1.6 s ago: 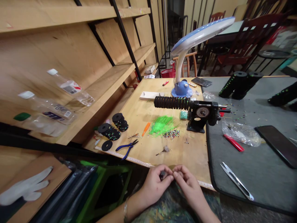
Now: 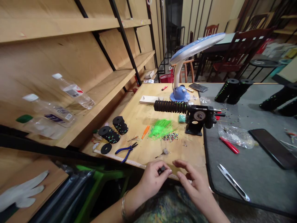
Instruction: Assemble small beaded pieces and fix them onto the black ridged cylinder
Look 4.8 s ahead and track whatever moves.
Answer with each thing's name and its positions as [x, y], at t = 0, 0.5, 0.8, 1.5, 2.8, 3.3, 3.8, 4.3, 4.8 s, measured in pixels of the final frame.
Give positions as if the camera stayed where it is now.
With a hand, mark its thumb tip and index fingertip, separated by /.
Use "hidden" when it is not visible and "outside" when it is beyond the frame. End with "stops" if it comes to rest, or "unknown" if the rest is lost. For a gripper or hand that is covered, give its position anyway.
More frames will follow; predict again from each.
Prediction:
small tool with gray head and white stem: [161, 170] [158, 165] [155, 159] [151, 149] stops
left hand: [171, 169]/[170, 174] [164, 163]/[164, 167] [153, 151]/[155, 151] [182, 142]/[188, 143] [182, 145]/[185, 147] [162, 164]/[165, 167] [168, 163]/[168, 167] [166, 163]/[165, 166] [166, 163]/[165, 166]
right hand: [177, 172]/[173, 164] [170, 172]/[172, 178] [181, 164]/[181, 169] [190, 164]/[186, 162] [191, 163]/[190, 167] [183, 168]/[182, 171] [173, 171]/[172, 178] [167, 168]/[168, 177] [166, 168]/[168, 176]

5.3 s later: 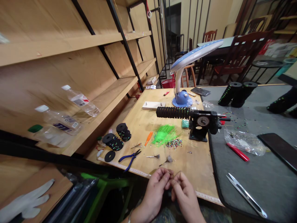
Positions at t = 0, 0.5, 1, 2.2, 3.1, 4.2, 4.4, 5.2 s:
small tool with gray head and white stem: [155, 156] [155, 156] [155, 156] [155, 156] [155, 156] [155, 156] [155, 157] [166, 186]
left hand: [171, 172]/[170, 175] [171, 172]/[169, 175] [171, 171]/[170, 175] [168, 170]/[164, 176] [164, 195]/[158, 201] [158, 171]/[158, 178] [155, 160]/[158, 156] [172, 186]/[168, 187]
right hand: [171, 177]/[173, 186] [172, 177]/[173, 186] [172, 177]/[173, 186] [173, 184]/[173, 193] [181, 157]/[173, 155] [168, 194]/[168, 204] [176, 185]/[176, 193] [178, 182]/[177, 186]

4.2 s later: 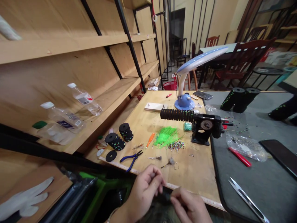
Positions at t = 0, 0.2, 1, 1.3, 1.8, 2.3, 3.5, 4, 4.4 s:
small tool with gray head and white stem: [156, 158] [158, 158] [168, 188] [171, 190] [172, 191] [172, 189] [169, 187] stops
left hand: [162, 172]/[162, 180] [157, 162]/[160, 157] [175, 188]/[170, 190] [178, 191]/[173, 193] [180, 190]/[176, 193] [179, 187]/[174, 192] [175, 185]/[171, 192] stops
right hand: [171, 197]/[171, 207] [179, 188]/[178, 196] [180, 185]/[179, 189] [179, 185]/[177, 190] [177, 186]/[176, 191] [177, 186]/[177, 192] [178, 193]/[179, 204] stops

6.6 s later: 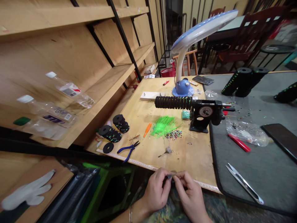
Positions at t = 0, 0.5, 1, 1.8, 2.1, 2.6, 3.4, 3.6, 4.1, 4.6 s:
small tool with gray head and white stem: [168, 177] [171, 180] [171, 179] [166, 175] [167, 176] [166, 178] [160, 163] [155, 159] [154, 164] [162, 169]
left hand: [168, 180]/[172, 178] [168, 180]/[174, 181] [171, 180]/[174, 180] [175, 177]/[172, 178] [174, 177]/[173, 178] [174, 179]/[174, 181] [166, 165]/[166, 166] [162, 158]/[161, 159] [163, 161]/[160, 163] [172, 165]/[170, 169]
right hand: [174, 178]/[174, 182] [174, 176]/[172, 177] [175, 172]/[176, 176] [180, 172]/[181, 177] [181, 172]/[181, 177] [178, 173]/[179, 177] [174, 180]/[176, 185] [176, 176]/[180, 183] [182, 170]/[182, 178] [179, 175]/[180, 182]

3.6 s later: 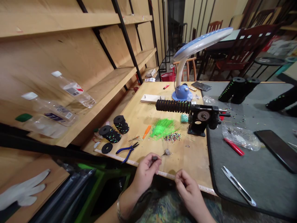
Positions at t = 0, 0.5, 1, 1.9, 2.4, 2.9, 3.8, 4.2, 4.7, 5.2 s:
small tool with gray head and white stem: [155, 160] [153, 165] [161, 170] [153, 152] [151, 150] stops
thin metal needle tool with orange end: [134, 139] [134, 139] [134, 139] [134, 139] [137, 137] [141, 150] [167, 174] [169, 172] stops
left hand: [161, 159]/[160, 160] [162, 162]/[159, 164] [171, 166]/[168, 170] [156, 155]/[157, 150] [134, 139]/[139, 134] [146, 148]/[144, 149] [173, 173]/[168, 177] [174, 173]/[168, 177] [177, 172]/[173, 176] [175, 170]/[171, 174]
right hand: [174, 178]/[177, 184] [180, 172]/[180, 179] [177, 176]/[177, 183] [173, 167]/[173, 174] unknown

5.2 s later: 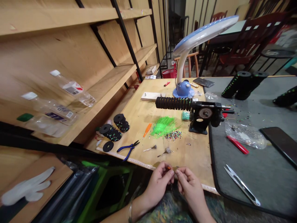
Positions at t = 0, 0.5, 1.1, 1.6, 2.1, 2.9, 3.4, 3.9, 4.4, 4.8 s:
thin metal needle tool with orange end: [170, 170] [164, 169] [164, 171] [164, 172] [170, 164] [169, 158] [167, 160] [167, 165] stops
left hand: [176, 169]/[172, 172] [169, 170]/[167, 174] [169, 171]/[166, 175] [170, 172]/[167, 175] [175, 167]/[173, 166] [174, 159]/[170, 159] [173, 160]/[169, 161] [172, 165]/[169, 167] stops
right hand: [176, 169]/[176, 175] [183, 167]/[178, 166] [181, 168]/[178, 174] [177, 168]/[176, 179] [174, 172]/[171, 181] [174, 171]/[171, 171] [180, 167]/[181, 174] [175, 168]/[176, 176] stops

